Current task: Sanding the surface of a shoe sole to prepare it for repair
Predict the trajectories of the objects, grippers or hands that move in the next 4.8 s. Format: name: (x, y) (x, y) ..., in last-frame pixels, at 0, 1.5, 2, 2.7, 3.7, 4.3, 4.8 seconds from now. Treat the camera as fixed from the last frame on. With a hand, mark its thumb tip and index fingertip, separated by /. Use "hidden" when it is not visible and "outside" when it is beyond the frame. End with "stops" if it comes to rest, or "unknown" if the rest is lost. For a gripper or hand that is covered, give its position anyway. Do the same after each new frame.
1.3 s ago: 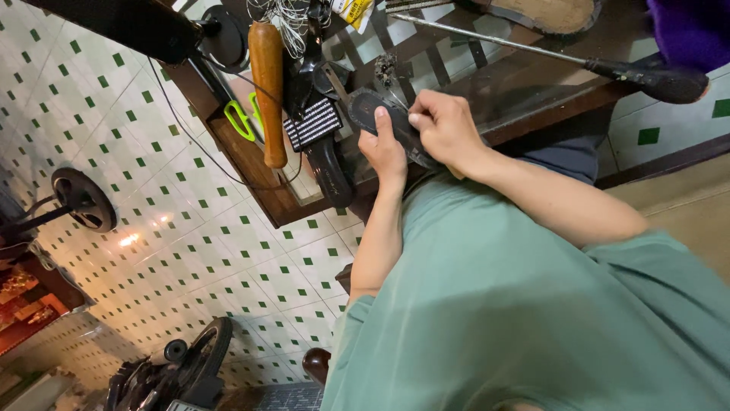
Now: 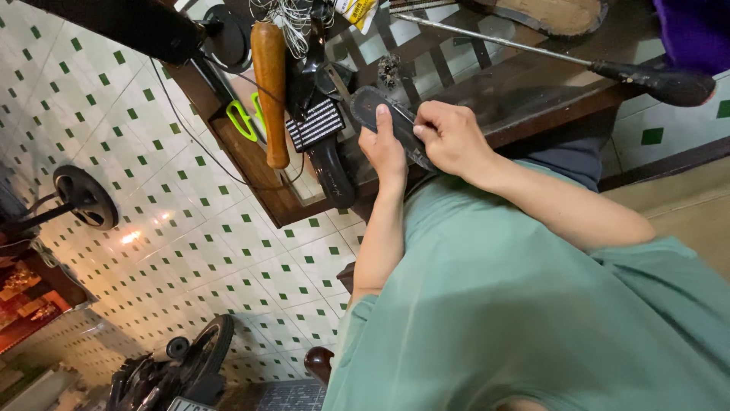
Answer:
awl with light wooden handle: (433, 140) (436, 137) (435, 138) (432, 134) (434, 137) (434, 130) (424, 118)
right hand: (415, 126)/(420, 132) (416, 121)/(421, 128) (416, 122)/(421, 127) (410, 110)/(414, 117) (416, 121)/(418, 126) (419, 107)/(416, 116) (394, 102)/(399, 110)

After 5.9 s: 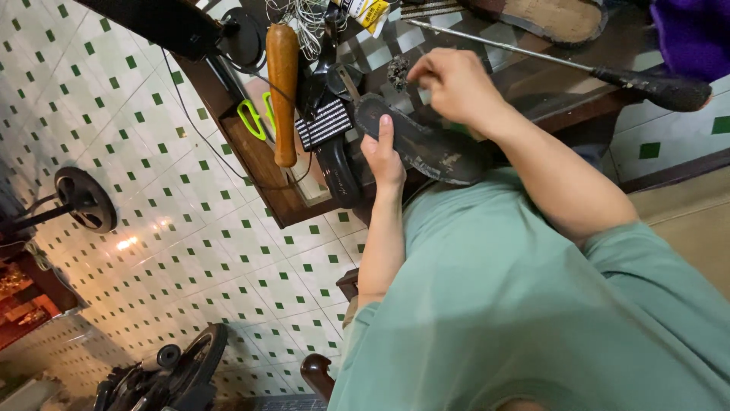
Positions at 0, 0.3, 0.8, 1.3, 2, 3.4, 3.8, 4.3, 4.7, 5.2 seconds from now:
black shoe sole: (416, 143) (419, 148) (419, 147) (404, 155) (410, 131) (382, 155) (373, 165) (374, 163) (386, 151) (407, 146)
awl with light wooden handle: (454, 105) (452, 99) (449, 89) (515, 120) (529, 134) (478, 110) (469, 95) (479, 103) (482, 93) hidden
left hand: (383, 119)/(391, 117) (386, 122)/(394, 127) (392, 117)/(413, 120) (367, 137)/(374, 123) (370, 97)/(365, 64) (328, 148)/(348, 122) (318, 162)/(351, 143) (321, 161)/(353, 149) (344, 131)/(349, 125) (391, 121)/(378, 115)
right hand: (427, 78)/(411, 81) (504, 80)/(486, 82) (432, 62)/(405, 61) (482, 119)/(459, 61) (505, 129)/(501, 57) (444, 120)/(408, 100) (423, 103)/(393, 86) (434, 109)/(405, 98) (445, 100)/(403, 49) (406, 110)/(401, 101)

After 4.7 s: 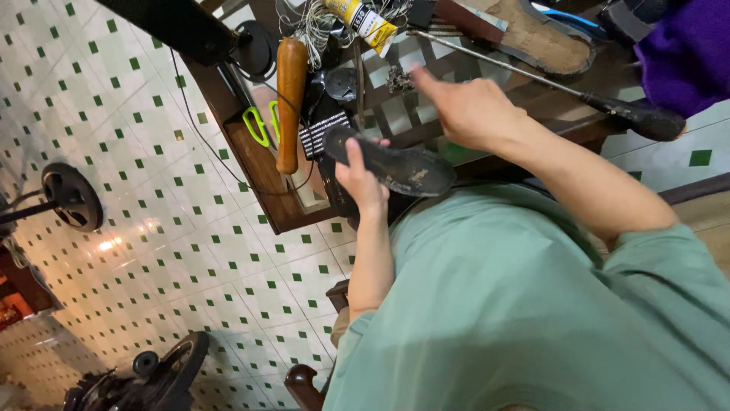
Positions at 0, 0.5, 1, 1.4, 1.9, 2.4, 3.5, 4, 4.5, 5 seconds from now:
black shoe sole: (390, 163) (411, 160) (416, 152) (421, 154) (417, 148) (409, 149) (417, 147) (417, 145) (417, 146) (418, 153)
awl with light wooden handle: (485, 114) hidden hidden hidden hidden hidden (457, 125) stops
left hand: (352, 141)/(356, 136) (396, 135)/(385, 128) (407, 122)/(396, 117) (406, 122)/(396, 114) (386, 125)/(389, 112) (365, 128)/(411, 121) (379, 110)/(413, 111) (386, 104)/(420, 109) (381, 108)/(421, 111) (373, 122)/(412, 122)
right hand: (449, 118)/(413, 68) (413, 125)/(409, 116) (409, 108)/(417, 115) (419, 101)/(428, 107) (419, 103)/(429, 95) (427, 128)/(433, 130) (424, 117)/(433, 128) (420, 131)/(432, 128) (419, 128)/(431, 126) (422, 124)/(436, 122)

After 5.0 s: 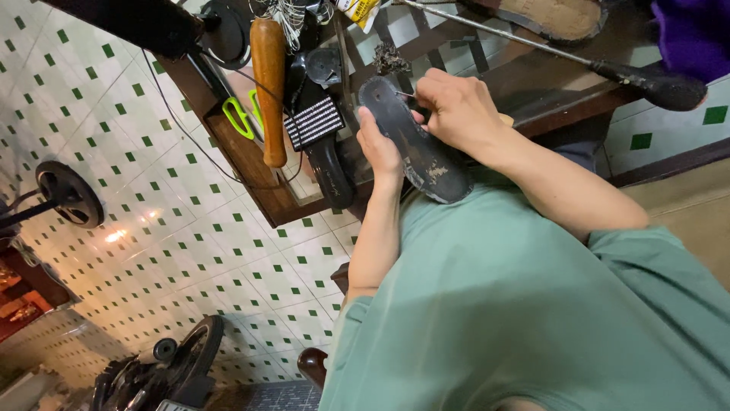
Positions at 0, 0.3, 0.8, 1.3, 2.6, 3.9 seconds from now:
awl with light wooden handle: (455, 110) (457, 111) (459, 111) (442, 141) (446, 139) (446, 137)
left hand: (361, 110)/(404, 107) (363, 107)/(405, 97) (366, 110)/(397, 117) (372, 109)/(395, 106) (394, 102)/(394, 113) (399, 104)/(398, 110)
right hand: (415, 108)/(430, 106) (421, 105)/(435, 112) (424, 109)/(434, 106) (423, 125)/(423, 119) (424, 110)/(424, 110) (426, 110)/(421, 107)

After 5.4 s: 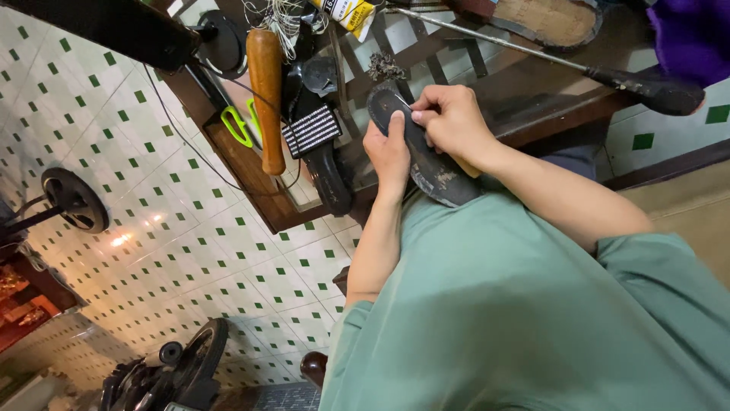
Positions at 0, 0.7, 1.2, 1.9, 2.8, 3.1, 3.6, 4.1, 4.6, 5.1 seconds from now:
black shoe sole: (419, 148) (415, 152) (413, 158) (410, 162) (410, 163) (411, 163) (414, 160) (412, 165) (414, 159) (399, 163)
awl with light wooden handle: (439, 137) (460, 120) (473, 113) (473, 106) (469, 106) (469, 105) (499, 79) (496, 63) stops
reddish-brown folded sandpaper: (474, 6) (474, 6) (474, 6) (474, 6) (474, 6) (474, 6) (474, 6) (449, 9) (444, 140) (419, 104)
left hand: (396, 112)/(397, 121) (384, 115)/(388, 116) (390, 119)/(394, 118) (388, 122)/(391, 120) (388, 122)/(392, 122) (386, 123)/(389, 125) (392, 119)/(390, 118) (411, 141)/(402, 128) (409, 139)/(398, 127) (357, 123)/(394, 128)
right hand: (415, 113)/(411, 112) (428, 115)/(438, 119) (451, 110)/(440, 119) (462, 114)/(444, 117) (458, 109)/(438, 116) (455, 112)/(438, 116) (469, 70)/(455, 69) (464, 4)/outside (447, 147)/(467, 140) (425, 94)/(421, 91)

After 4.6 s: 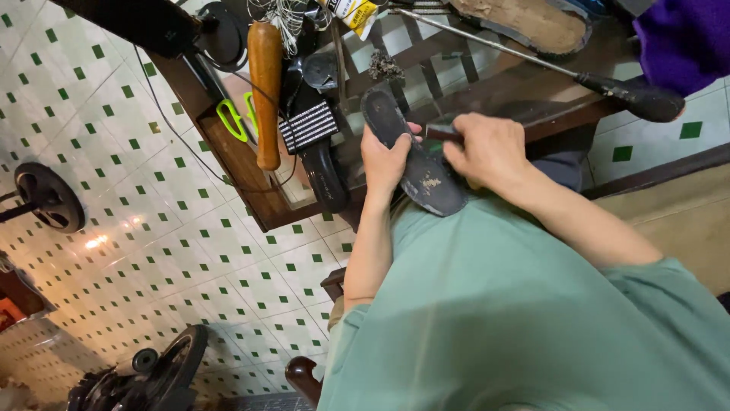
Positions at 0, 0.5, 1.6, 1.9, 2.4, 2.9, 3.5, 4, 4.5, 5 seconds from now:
black shoe sole: (413, 155) (399, 158) (394, 171) (392, 170) (393, 178) (391, 177) (391, 179) (384, 162) stops
reddish-brown folded sandpaper: (445, 135) (427, 93) (427, 81) (420, 104) (428, 72) (414, 100) (428, 81) (423, 138) (426, 141) (441, 83)
left hand: (409, 136)/(399, 123) (360, 117)/(395, 124) (360, 122)/(400, 124) (354, 121)/(393, 118) (358, 125)/(400, 133) (366, 118)/(406, 137) (359, 124)/(400, 109) (362, 119)/(384, 109) (362, 119)/(359, 121) (364, 123)/(359, 126)
right hand: (446, 145)/(465, 138) (428, 89)/(425, 86) (401, 120)/(398, 110) (389, 139)/(395, 127) (393, 123)/(400, 120) (398, 137)/(401, 143) (399, 133)/(408, 138) (403, 164)/(405, 163) (415, 151)/(409, 156) (444, 82)/(443, 79)

